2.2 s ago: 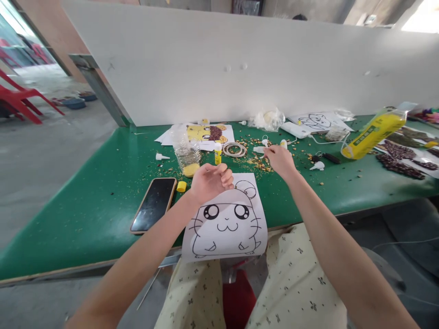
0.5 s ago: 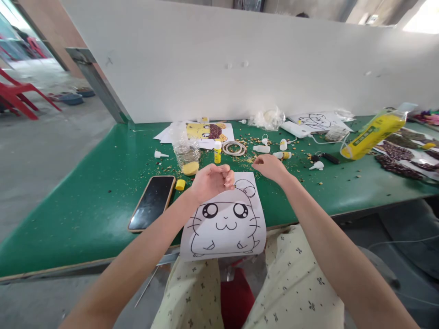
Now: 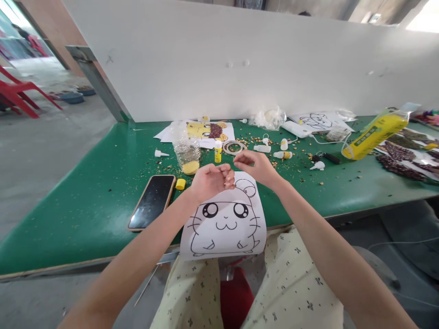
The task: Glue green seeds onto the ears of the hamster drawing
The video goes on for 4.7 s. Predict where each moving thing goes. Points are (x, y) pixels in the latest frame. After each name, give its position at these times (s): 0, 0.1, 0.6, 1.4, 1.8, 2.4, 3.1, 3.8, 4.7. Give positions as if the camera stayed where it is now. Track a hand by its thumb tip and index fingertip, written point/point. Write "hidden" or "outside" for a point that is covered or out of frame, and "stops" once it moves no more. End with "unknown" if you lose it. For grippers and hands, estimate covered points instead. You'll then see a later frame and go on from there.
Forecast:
left hand: (220, 171)/(222, 171) (220, 170)/(226, 168) (222, 171)/(239, 160) (225, 174)/(242, 158) (225, 174)/(242, 158) (227, 177)/(243, 160) (229, 181)/(245, 162) (232, 186)/(245, 161) (235, 187)/(245, 162)
right hand: (237, 164)/(235, 164) (235, 165)/(229, 166) (238, 157)/(234, 159) (242, 154)/(241, 155) (243, 156)/(240, 160) (240, 159)/(235, 157) (242, 160)/(238, 162) stops

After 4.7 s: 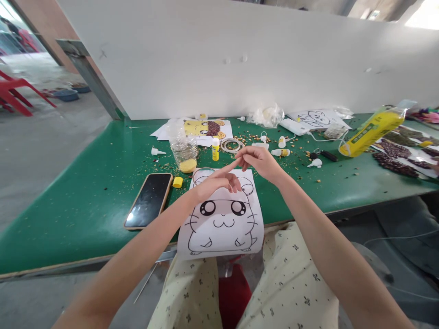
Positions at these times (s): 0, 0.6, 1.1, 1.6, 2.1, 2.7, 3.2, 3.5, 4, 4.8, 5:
left hand: (232, 185)/(243, 159) (225, 182)/(239, 165) (222, 177)/(238, 157) (223, 174)/(244, 156) (222, 174)/(241, 153) (229, 179)/(245, 160) (229, 183)/(243, 165) (230, 184)/(244, 171) (232, 188)/(244, 182) (221, 178)/(226, 168) (220, 178)/(223, 169)
right hand: (241, 157)/(237, 160) (236, 165)/(237, 160) (240, 159)/(238, 158) (247, 154)/(241, 156) (243, 154)/(241, 155) (251, 140)/(254, 150) (244, 156)/(245, 157) (243, 163)/(247, 165) (247, 171)/(250, 172) (243, 165)/(245, 170) (240, 169)/(245, 172)

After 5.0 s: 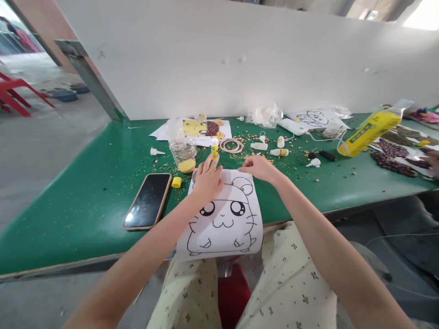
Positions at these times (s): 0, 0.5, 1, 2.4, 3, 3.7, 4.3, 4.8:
left hand: (219, 178)/(222, 169) (210, 183)/(214, 176) (207, 191)/(212, 179) (208, 198)/(217, 181) stops
right hand: (239, 170)/(244, 172) (231, 163)/(226, 162) (227, 162)/(227, 165) (234, 180)/(236, 180) (234, 181)/(237, 181) (235, 180)/(236, 180) (235, 179)/(237, 179) (235, 172)/(236, 174)

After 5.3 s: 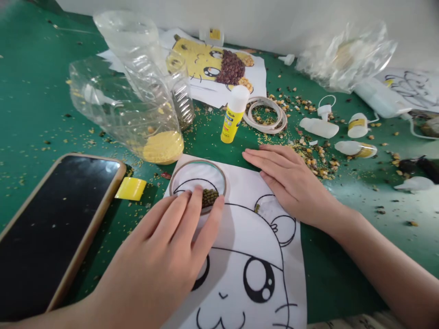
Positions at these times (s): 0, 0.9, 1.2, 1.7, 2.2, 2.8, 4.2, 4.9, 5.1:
right hand: (267, 172)/(242, 157) (264, 186)/(267, 192) (260, 198)/(262, 203) (259, 200)/(262, 202) (264, 193)/(262, 196) (261, 195)/(261, 198) (258, 202)/(268, 205) (257, 204)/(266, 208) (256, 204)/(268, 209)

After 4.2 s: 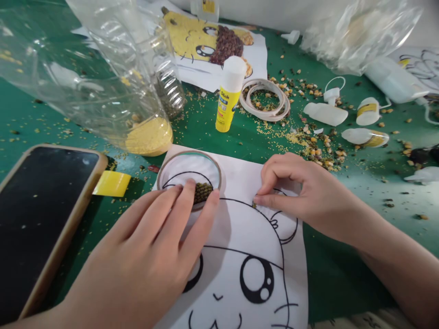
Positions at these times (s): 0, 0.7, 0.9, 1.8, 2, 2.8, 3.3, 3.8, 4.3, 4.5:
left hand: (196, 240)/(219, 200) (196, 237)/(221, 200) (195, 236)/(219, 199) (198, 236)/(220, 197) (197, 238)/(221, 197) (195, 240)/(219, 198) (197, 237)/(221, 196) (194, 239)/(218, 196) (197, 235)/(208, 192) (186, 232)/(204, 195)
right hand: (256, 197)/(267, 200) (255, 199)/(265, 203) (253, 199)/(267, 205) (258, 192)/(262, 190) (259, 191)/(268, 195) (259, 192)/(272, 197) (256, 192)/(270, 200) (262, 181)/(276, 184) (275, 153)/(268, 155) (266, 168)/(257, 172)

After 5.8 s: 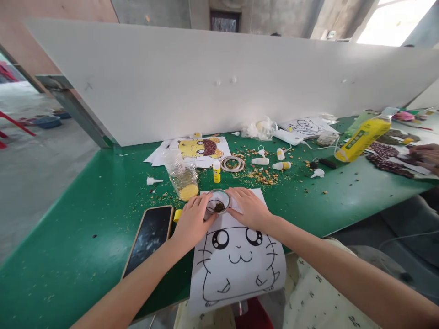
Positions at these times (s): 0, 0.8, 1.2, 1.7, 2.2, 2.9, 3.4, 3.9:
thin tape ring: (218, 201) (221, 202) (220, 203) (221, 203) (241, 184) stops
left hand: (214, 212)/(214, 196) (215, 215)/(218, 199) (221, 218)/(216, 197) (221, 217)/(215, 195) (223, 217)/(216, 196) (225, 220)/(220, 198) unknown
right hand: (229, 209)/(224, 194) (236, 203)/(227, 198) (227, 212)/(224, 208) (233, 203)/(232, 205) (241, 195)/(238, 191) (222, 215)/(219, 213) (221, 216)/(221, 214) (222, 215)/(221, 210)

